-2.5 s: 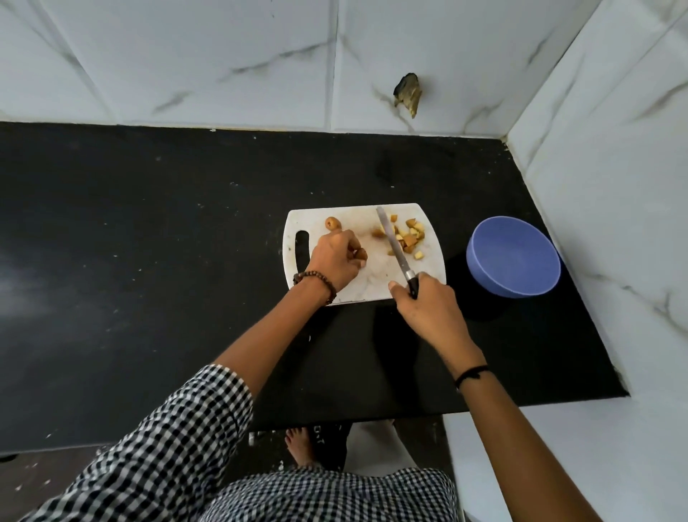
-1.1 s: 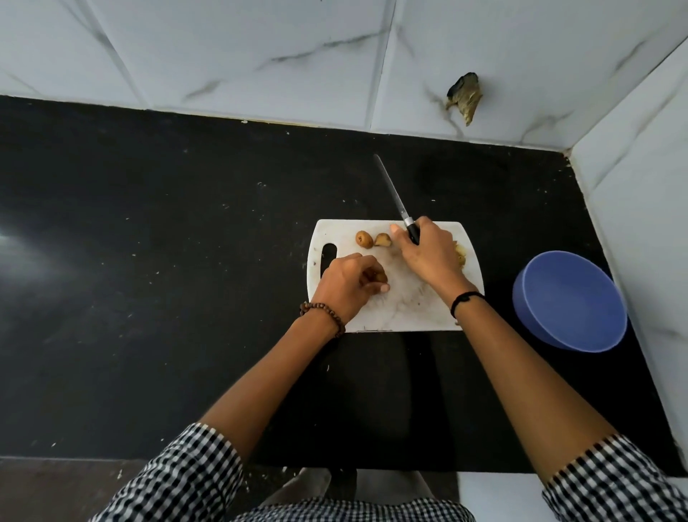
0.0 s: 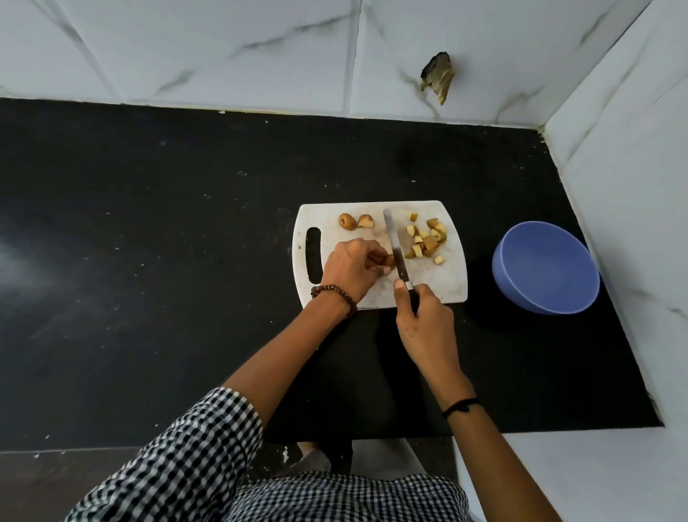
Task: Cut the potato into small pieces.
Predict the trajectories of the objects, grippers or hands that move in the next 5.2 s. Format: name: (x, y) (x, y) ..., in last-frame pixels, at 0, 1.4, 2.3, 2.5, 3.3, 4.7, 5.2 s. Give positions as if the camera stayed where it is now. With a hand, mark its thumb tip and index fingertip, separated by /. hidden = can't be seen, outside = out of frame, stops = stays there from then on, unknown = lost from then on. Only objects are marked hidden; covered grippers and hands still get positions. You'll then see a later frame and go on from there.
black-handled knife: (400, 262) (392, 260) (394, 273) (394, 275) (432, 290) (404, 266) (402, 263)
left hand: (387, 269)/(387, 256) (385, 264)/(385, 257) (383, 264)/(384, 256) (383, 264)/(382, 256) (379, 265)/(398, 245) (388, 264)/(389, 254) (388, 262)/(385, 257)
right hand: (398, 282)/(399, 301) (391, 284)/(398, 295) (395, 304)/(403, 314) (395, 306)/(403, 317) (438, 311)/(438, 339) (403, 283)/(396, 309) (399, 283)/(395, 309)

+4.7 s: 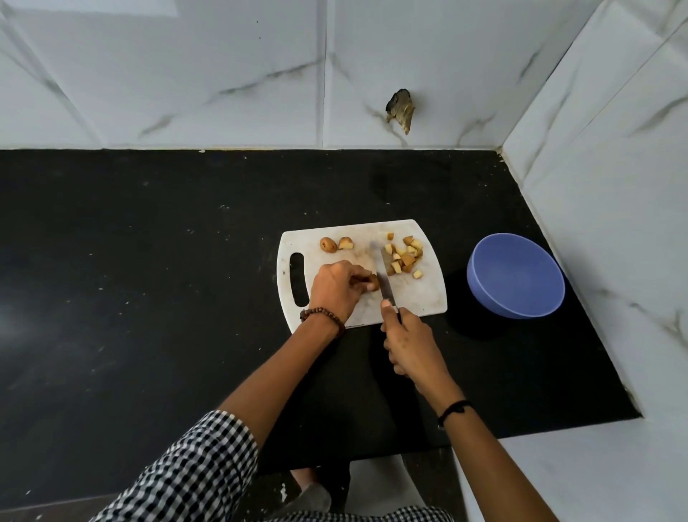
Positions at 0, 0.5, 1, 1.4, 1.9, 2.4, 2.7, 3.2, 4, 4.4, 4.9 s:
black-handled knife: (385, 283) (382, 281) (380, 279) (381, 287) (390, 315) (404, 302) (384, 296) (379, 292) (376, 289) (379, 300) (400, 337)
right hand: (384, 300)/(380, 326) (381, 300)/(380, 326) (381, 300)/(384, 322) (379, 307)/(385, 326) (393, 342)/(401, 358) (406, 325)/(408, 351) (386, 314)/(390, 337) (381, 317)/(390, 332) (379, 313)/(389, 329) (384, 330)/(395, 344) (406, 368)/(415, 382)

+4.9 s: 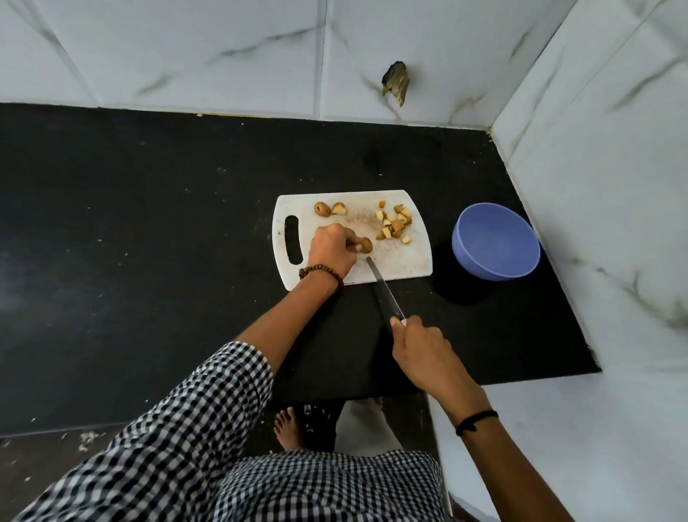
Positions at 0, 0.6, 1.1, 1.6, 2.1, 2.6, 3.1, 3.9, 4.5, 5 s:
black-handled knife: (387, 293) (394, 250) (398, 221) (419, 202) (410, 206) (400, 195) (358, 188) (381, 236) (366, 246) (361, 242)
brown-skinned potato half: (364, 245) (365, 244) (367, 237) (400, 228) (392, 239) (393, 241) hidden hidden hidden hidden
potato chunk with pale cut face: (339, 209) (339, 209) (339, 209) (339, 209) (339, 209) (339, 209) (343, 209) (360, 247) stops
left hand: (355, 246)/(358, 240) (370, 254)/(367, 235) (368, 242)/(370, 231) (400, 236)/(401, 222) (389, 245)/(386, 230) (371, 236)/(373, 216) (334, 204)/(340, 197) (358, 247)/(360, 239) stops
right hand: (392, 321)/(400, 334) (389, 271)/(395, 288) (391, 242)/(394, 254) (409, 223)/(411, 231) (399, 233)/(409, 229) (396, 221)/(405, 216) (362, 211)/(369, 210) (378, 254)/(378, 273) (364, 262)/(368, 282) (358, 269)/(367, 277)

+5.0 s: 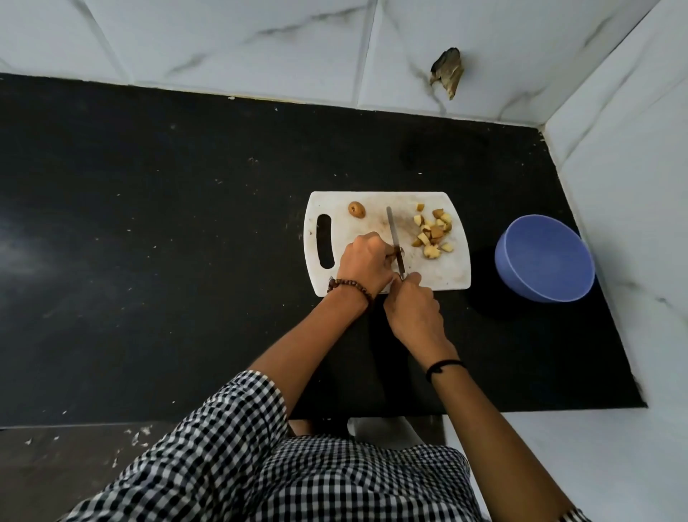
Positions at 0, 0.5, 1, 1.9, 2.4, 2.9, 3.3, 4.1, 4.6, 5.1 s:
black-handled knife: (398, 251) (398, 257) (411, 295) (436, 290) (439, 280) (435, 283) (423, 275) (414, 267) stops
potato chunk with pale cut face: (394, 252) (395, 252) (397, 253) (398, 245) (390, 227) (403, 263) stops
left hand: (388, 254)/(394, 250) (384, 257)/(390, 252) (393, 253)/(392, 249) (398, 246)/(394, 237) (392, 230)/(389, 220) (401, 267)/(399, 258) (406, 267)/(407, 260) (401, 266)/(404, 262) stops
right hand: (392, 280)/(401, 287) (394, 288)/(401, 295) (412, 328)/(418, 340) (431, 309)/(429, 332) (435, 300)/(432, 323) (429, 305)/(427, 325) (420, 294)/(414, 317) (412, 297)/(414, 313) (414, 290)/(416, 307) (416, 288)/(419, 303)

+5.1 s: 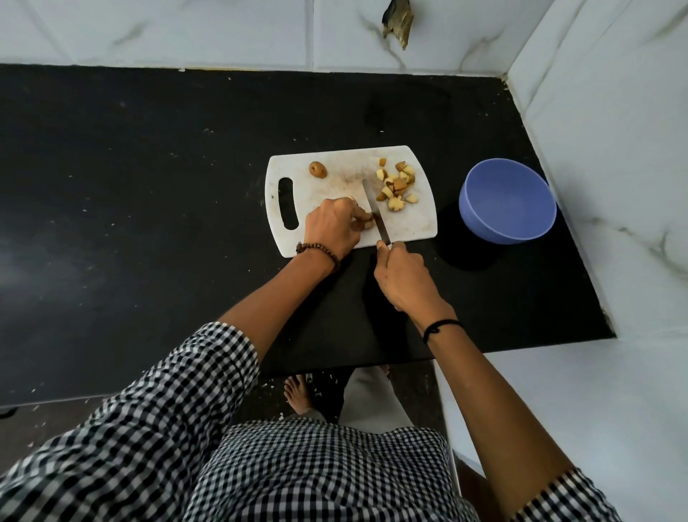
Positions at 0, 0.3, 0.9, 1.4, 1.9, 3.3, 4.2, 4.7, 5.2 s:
black-handled knife: (378, 219) (376, 219) (395, 255) (415, 239) (390, 220) (372, 212) (373, 222) (388, 251) (406, 235)
left hand: (365, 221)/(367, 218) (366, 222)/(368, 218) (370, 221)/(370, 215) (362, 219)/(376, 209) (366, 221)/(363, 209) (363, 214)/(366, 212) (363, 216)/(362, 213) (365, 215)/(366, 212) (375, 218)/(374, 201)
right hand: (379, 240)/(387, 258) (377, 242)/(386, 254) (399, 278)/(403, 298) (415, 261)/(415, 288) (387, 235)/(386, 264) (375, 239)/(385, 254) (376, 248)/(385, 266) (388, 278)/(394, 297) (405, 253)/(411, 286)

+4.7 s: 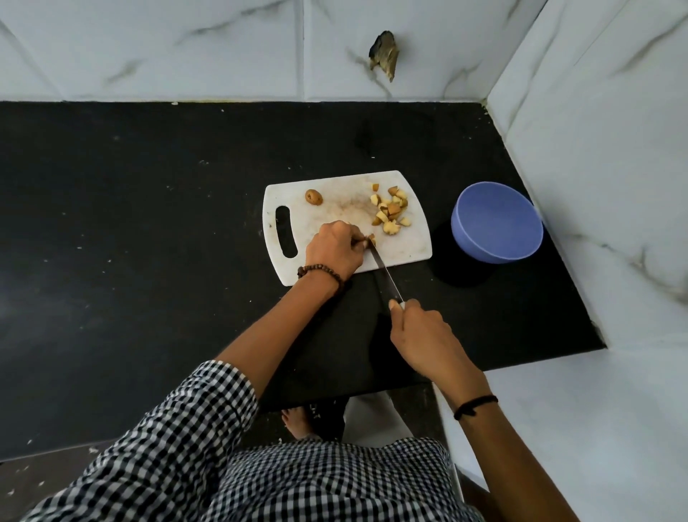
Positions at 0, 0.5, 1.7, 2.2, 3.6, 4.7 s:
black-handled knife: (387, 276) (405, 260) (411, 169) (382, 197) (379, 209) (377, 218)
potato chunk with pale cut face: (369, 240) (370, 239) (397, 210) hidden hidden hidden
left hand: (362, 241)/(363, 237) (373, 243)/(371, 226) (375, 224)/(371, 201) (353, 230)/(344, 221) (360, 227)/(352, 218) (360, 230)/(356, 227)
right hand: (389, 303)/(396, 321) (405, 278)/(412, 310) (410, 213)/(420, 192) (384, 229)/(390, 209) (371, 237)/(383, 228) (377, 233)/(380, 255)

